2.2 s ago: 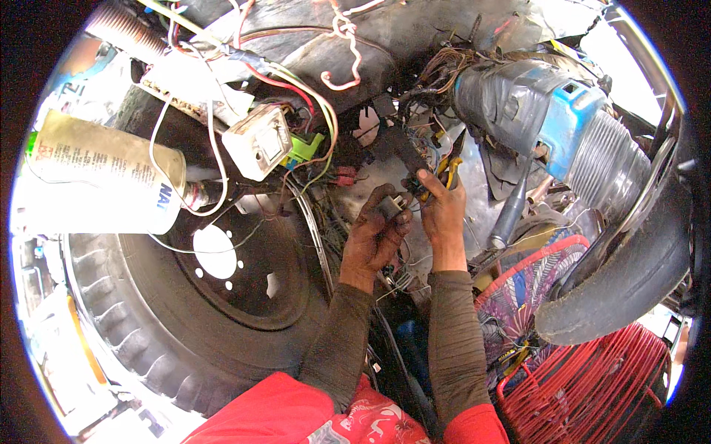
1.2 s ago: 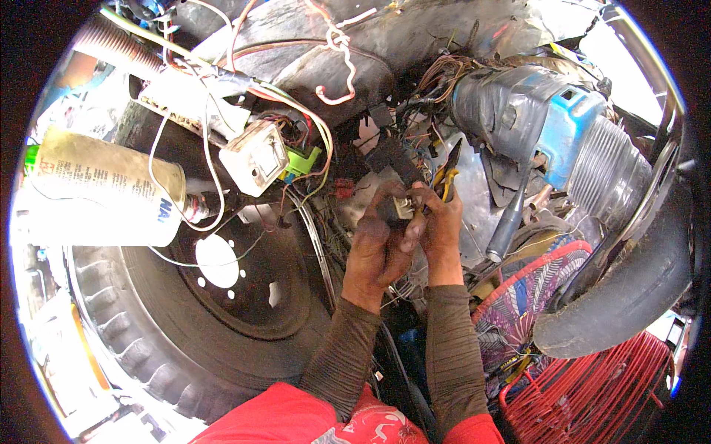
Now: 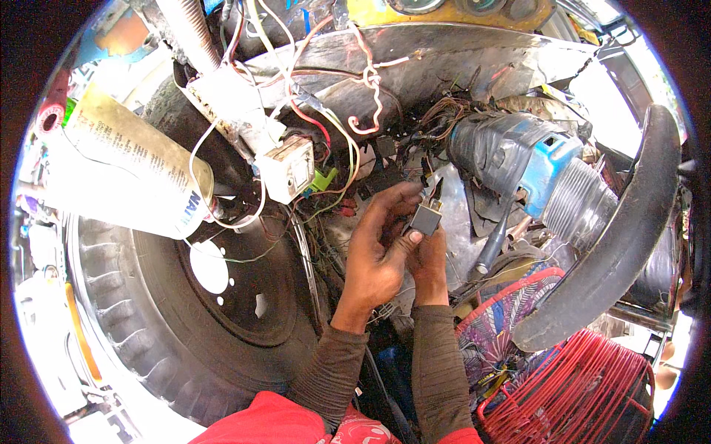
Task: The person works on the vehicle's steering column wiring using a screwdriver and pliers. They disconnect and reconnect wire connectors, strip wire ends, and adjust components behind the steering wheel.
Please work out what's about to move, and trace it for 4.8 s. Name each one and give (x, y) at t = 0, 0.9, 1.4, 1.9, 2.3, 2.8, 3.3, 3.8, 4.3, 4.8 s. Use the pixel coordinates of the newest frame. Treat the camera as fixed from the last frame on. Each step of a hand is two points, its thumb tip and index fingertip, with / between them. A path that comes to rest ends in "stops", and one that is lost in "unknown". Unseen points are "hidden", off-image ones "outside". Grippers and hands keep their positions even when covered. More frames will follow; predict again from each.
yellow-handled long-nose pliers: (437, 191) (442, 301) (495, 410) (442, 395) (424, 406) (441, 362) (424, 351) (443, 287) (442, 210) (419, 188)
small black cube relay: (425, 219) (405, 234) (421, 282) (469, 335) (464, 345) (466, 306) (447, 290) hidden hidden hidden
left hand: (416, 237)/(409, 186) (371, 245)/(406, 199) (367, 300)/(426, 233) (442, 366)/(478, 291) (448, 380)/(482, 306) (419, 301)/(471, 254) (396, 284)/(446, 236) (377, 215)/(371, 210) (385, 189)/(376, 179) (372, 192)/(370, 189)
right hand: (412, 215)/(407, 208) (420, 329)/(446, 301) (466, 389)/(488, 381) (437, 370)/(517, 347) (437, 368)/(510, 347) (435, 346)/(513, 324) (417, 335)/(487, 307) (425, 290)/(437, 285) (434, 213)/(437, 202) (408, 196)/(414, 180)

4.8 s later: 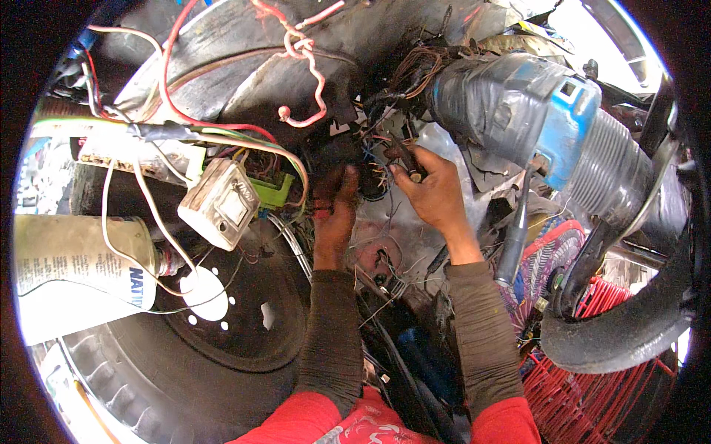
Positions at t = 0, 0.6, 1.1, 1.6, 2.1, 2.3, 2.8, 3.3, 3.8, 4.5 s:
yellow-handled long-nose pliers: (407, 159) (413, 157) (412, 155) (420, 148) (414, 151) (410, 151) (410, 152) (416, 147) (428, 149) (457, 247)
black relay socket block with wires: (353, 159) (346, 158) (343, 156) (346, 153) (349, 154) (352, 153) (354, 153) (360, 153) (358, 155) (381, 169)
left hand: (353, 174)/(352, 169) (357, 170)/(354, 163) (361, 167)/(356, 157) (360, 169)/(355, 161) (363, 168)/(359, 163) (365, 168)/(363, 164) (368, 167)/(366, 164) (372, 168)/(368, 164) (369, 168)/(363, 164) (423, 222)/(417, 210)
right hand: (395, 171)/(399, 150) (397, 170)/(396, 157) (393, 171)/(394, 150) (398, 169)/(395, 158) (395, 162)/(400, 156) (393, 161)/(398, 155) (398, 165)/(399, 152) (397, 161)/(400, 156) (406, 161)/(411, 157) (453, 238)/(458, 225)

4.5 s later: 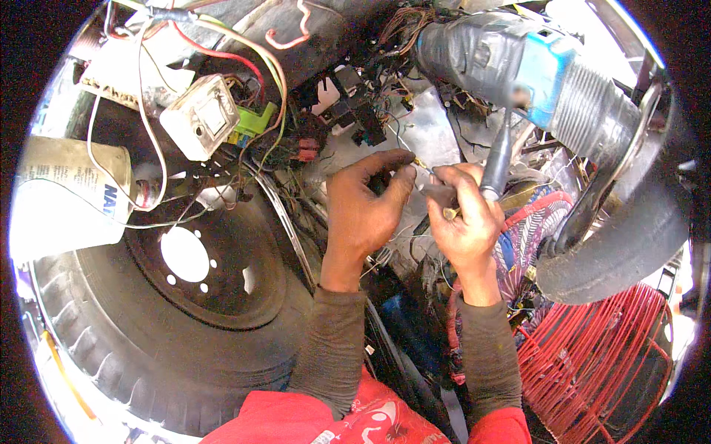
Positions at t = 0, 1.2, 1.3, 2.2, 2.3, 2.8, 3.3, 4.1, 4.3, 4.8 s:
yellow-handled long-nose pliers: (442, 196) (425, 228) (426, 226) (445, 135) (440, 124) (394, 106) (396, 110) (393, 107) (391, 107) (402, 113)
black relay socket block with wires: (363, 118) (363, 118) (363, 118) (352, 113) (349, 114) (341, 107) (345, 110) (347, 105) (348, 106) (346, 111)
thin yellow wire: (423, 168) (423, 183) (422, 183) hidden hidden hidden hidden hidden hidden hidden
left hand: (406, 169)/(401, 160) (414, 178)/(393, 171) (414, 178)/(393, 172) (374, 130)/(350, 119) (364, 128)/(341, 120) (344, 124)/(336, 115) (352, 125)/(344, 118) stops
right hand: (438, 189)/(442, 173) (434, 216)/(434, 190) (434, 218)/(434, 189) (434, 134)/(441, 130) (427, 124)/(433, 119) (385, 115)/(393, 106) (380, 118)/(390, 113) (378, 119)/(384, 113) (377, 117)/(382, 107) (372, 130)/(381, 114)

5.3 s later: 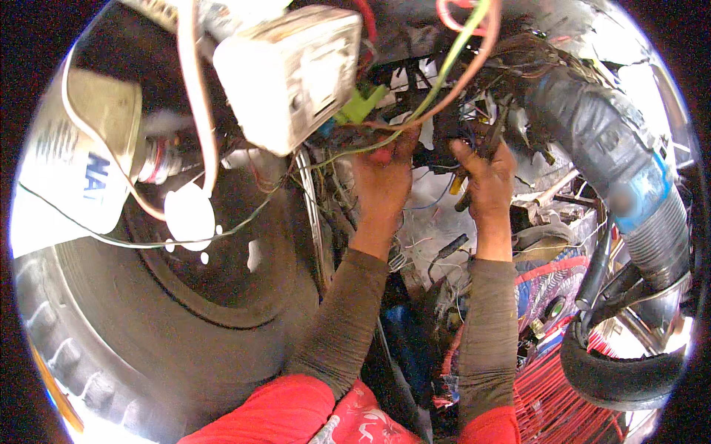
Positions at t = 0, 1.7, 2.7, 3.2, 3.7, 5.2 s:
yellow-handled long-nose pliers: (489, 142) (490, 151) (477, 152) (469, 140) (471, 146) (465, 138)
black relay socket block with wires: (435, 133) (439, 139) (438, 132) (427, 117) (427, 129) (420, 116)
left hand: (411, 133)/(394, 119) (430, 141)/(399, 123) (417, 120)/(393, 114) (414, 125)/(402, 131) (407, 129)/(383, 126) (404, 121)/(390, 109)
right hand: (452, 145)/(463, 127) (464, 142)/(465, 131) (444, 144)/(454, 134) (432, 135)/(443, 128) (433, 141)/(444, 134) (425, 136)/(437, 130)

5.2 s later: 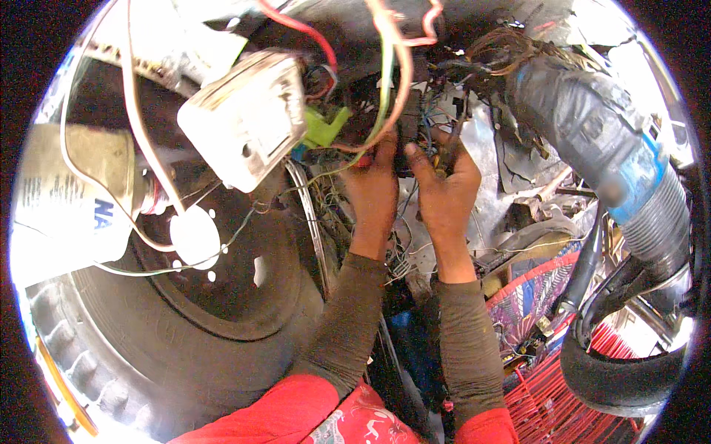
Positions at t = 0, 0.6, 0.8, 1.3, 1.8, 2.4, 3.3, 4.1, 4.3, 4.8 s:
yellow-handled long-nose pliers: (452, 142) (462, 130) (459, 128) (466, 144) (473, 139) (472, 134) (498, 191) (541, 336) (535, 339) (538, 372)
black relay socket block with wires: (404, 124) (405, 112) (409, 112) (425, 119) (421, 134) (421, 137) (404, 132) (411, 127) (428, 131) (428, 131)
left hand: (390, 131)/(377, 120) (413, 138)/(374, 126) (417, 139)/(386, 125) (432, 140)/(406, 115) (390, 112)/(391, 110) (389, 105)/(396, 105) (375, 122)/(393, 121) (372, 112)/(391, 109) (430, 181)/(414, 170) outside
right hand: (411, 144)/(424, 136) (427, 138)/(432, 136) (430, 136)/(433, 134) (440, 148)/(444, 141) (448, 126)/(446, 141) (443, 121)/(441, 135) (466, 180)/(473, 165) (539, 332)/(552, 331) (535, 328)/(551, 326) (506, 321)/(530, 310)

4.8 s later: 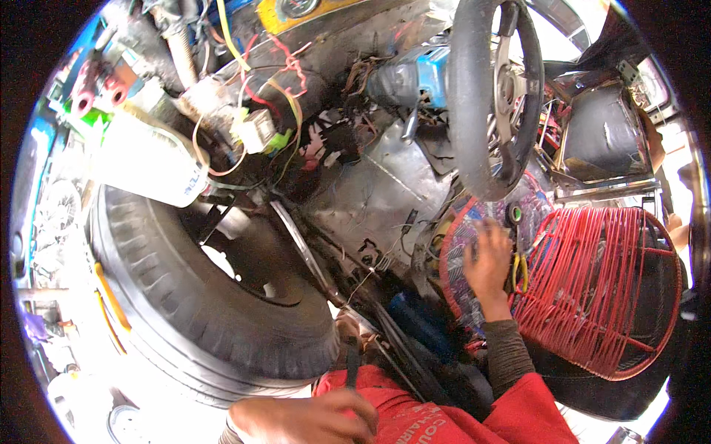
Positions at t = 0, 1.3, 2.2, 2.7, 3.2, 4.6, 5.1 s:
black relay socket block with wires: (339, 141) (339, 141) (343, 141) (345, 140) (352, 140) (371, 133) (364, 134)
small black relay with metal pins: hidden hidden hidden (513, 234) (365, 165) (385, 147) (370, 145)
left hand: outside (388, 318)/(375, 312) (355, 132)/(350, 120) (332, 116)/(322, 114) (358, 118)/(348, 120) (378, 123)/(369, 131) (365, 121)/(365, 129)
right hand: (469, 244)/(478, 223) (433, 267)/(437, 248) (508, 246)/(516, 225) (507, 242)/(514, 231) (375, 166)/(377, 161) (383, 153)/(384, 161) (363, 158)/(380, 146)

